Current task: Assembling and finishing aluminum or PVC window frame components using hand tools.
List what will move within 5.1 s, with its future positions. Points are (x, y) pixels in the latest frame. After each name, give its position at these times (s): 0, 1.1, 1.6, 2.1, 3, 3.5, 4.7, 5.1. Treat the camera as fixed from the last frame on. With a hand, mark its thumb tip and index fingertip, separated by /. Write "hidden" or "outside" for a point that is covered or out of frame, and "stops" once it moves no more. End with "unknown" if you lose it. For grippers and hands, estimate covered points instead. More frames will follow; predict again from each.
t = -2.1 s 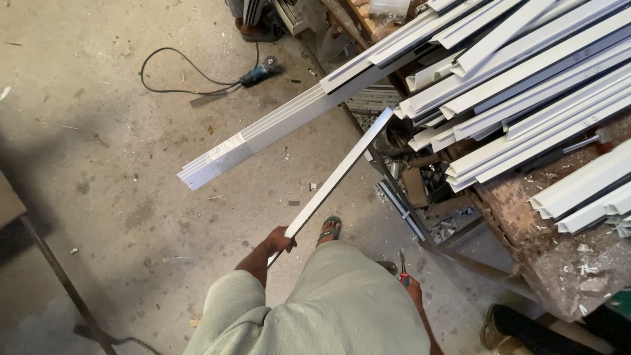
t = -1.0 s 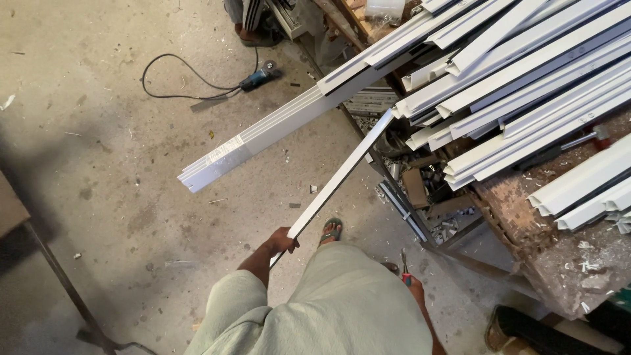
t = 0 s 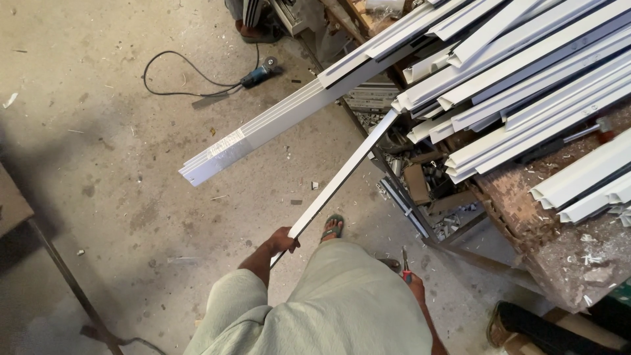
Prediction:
white frame profile with black seal: (336, 179) (338, 183) (338, 184) (341, 186) (340, 185) (329, 164) (293, 133) (348, 179)
chisel with red and teal handle: (406, 273) (405, 274) (406, 273) (405, 273) (404, 275) (405, 277) (418, 267) (436, 244)
left hand: (295, 244)/(299, 242) (292, 250)/(300, 242) (294, 248)/(300, 243) (294, 247)/(300, 244) (293, 250)/(300, 240) (298, 235)/(300, 225) (339, 186)/(340, 166) (366, 178)/(371, 179)
right hand: (396, 277)/(401, 276) (394, 273)/(397, 278) (394, 273)/(398, 279) (394, 274)/(398, 277) (395, 277)/(400, 277) (394, 279)/(399, 280) (406, 265)/(410, 273) (423, 240)/(423, 240)

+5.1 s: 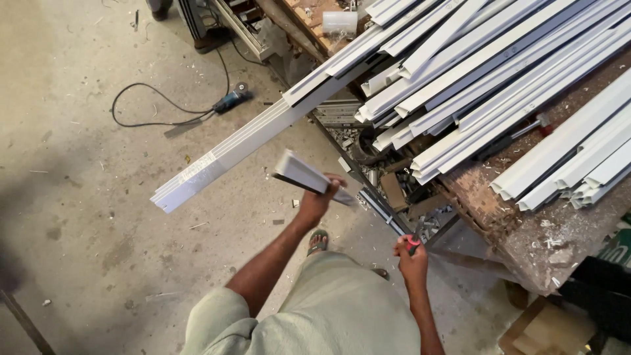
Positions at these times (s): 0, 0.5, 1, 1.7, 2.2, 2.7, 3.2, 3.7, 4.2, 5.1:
white frame profile with black seal: (320, 185) (375, 216) (376, 220) (382, 228) (378, 233) (377, 240) (385, 248) (401, 265) (445, 308) (451, 294)
chisel with red and teal handle: (412, 242) (403, 242) (407, 254) (422, 270) (421, 274) (421, 284) (427, 289) (439, 297) (465, 331) (487, 336)
left hand: (338, 183)/(342, 184) (386, 223)/(393, 214) (360, 161)/(363, 137) (337, 137)/(337, 118) (319, 125)/(326, 116) (324, 134)/(323, 140) (327, 134)/(336, 149) (354, 173)/(364, 164) (438, 235)/(454, 225) (469, 290)/(481, 284)
right hand: (400, 238)/(400, 239) (391, 241)/(392, 231) (394, 254)/(398, 247) (407, 270)/(413, 264) (407, 276)/(412, 267) (407, 285)/(412, 274) (412, 287)/(418, 279) (425, 295)/(430, 287) (449, 325)/(452, 316) (472, 335)/(476, 327)

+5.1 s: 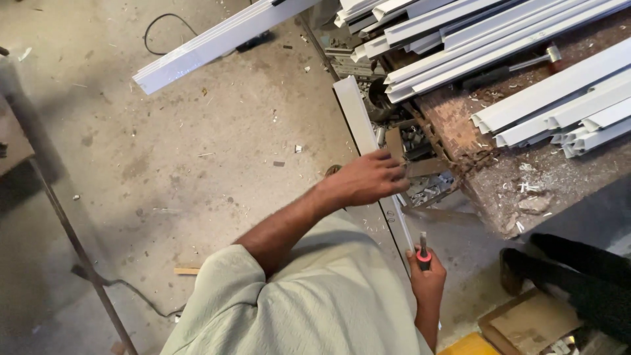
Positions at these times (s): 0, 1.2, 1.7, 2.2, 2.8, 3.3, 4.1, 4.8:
white frame profile with black seal: (388, 202) (378, 212) (378, 194) (390, 202) (396, 201) (392, 202) (386, 201) (386, 203)
chisel with red and teal handle: (424, 256) (434, 257) (425, 252) (434, 271) (439, 267) (437, 266) (432, 262) (434, 262)
left hand: (395, 185)/(407, 179) (322, 124)/(301, 120) (372, 186)/(370, 159) (365, 177)/(382, 161) (374, 179)/(393, 162) (373, 178)/(385, 163) (364, 177)/(377, 164) (363, 179)/(379, 166)
right hand: (409, 253)/(416, 248) (417, 253)/(421, 249) (410, 250)/(412, 245) (417, 265)/(419, 260) (423, 261)/(426, 256) (421, 261)/(424, 256) (416, 258)/(419, 252) (417, 258)/(419, 251)

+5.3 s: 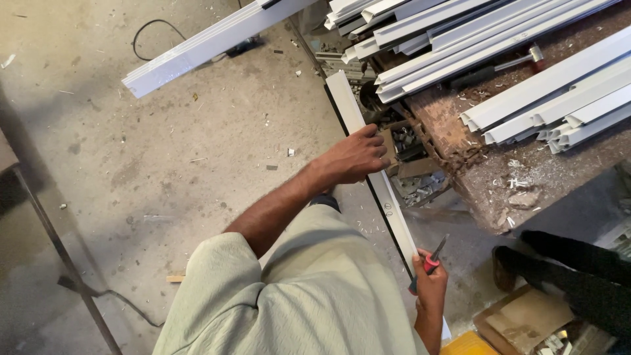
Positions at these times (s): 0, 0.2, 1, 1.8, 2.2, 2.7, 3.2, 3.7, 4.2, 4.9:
white frame profile with black seal: (385, 201) (389, 203) (382, 210) (383, 217) (381, 214) (382, 214) (388, 213) (408, 212) (458, 235) (486, 218)
chisel with red and teal handle: (432, 261) (433, 263) (418, 253) (422, 258) (421, 255) (421, 256) (425, 255) (433, 253) (488, 277) (551, 202)
left hand: (367, 169)/(380, 164) (370, 176)/(385, 166) (360, 186)/(379, 172) (361, 198)/(381, 184) (361, 189)/(377, 180) (365, 190)/(376, 181) (373, 188)/(384, 181) (404, 185)/(406, 184) (451, 201)/(457, 201) (457, 189)/(481, 197)
right hand: (415, 257)/(418, 251) (416, 259)/(419, 253) (400, 251)/(405, 244) (406, 254)/(408, 249) (404, 251)/(407, 245) (404, 250)/(407, 246) (408, 250)/(412, 245) (417, 247)/(421, 241) (475, 273)/(477, 273) (544, 211)/(569, 201)

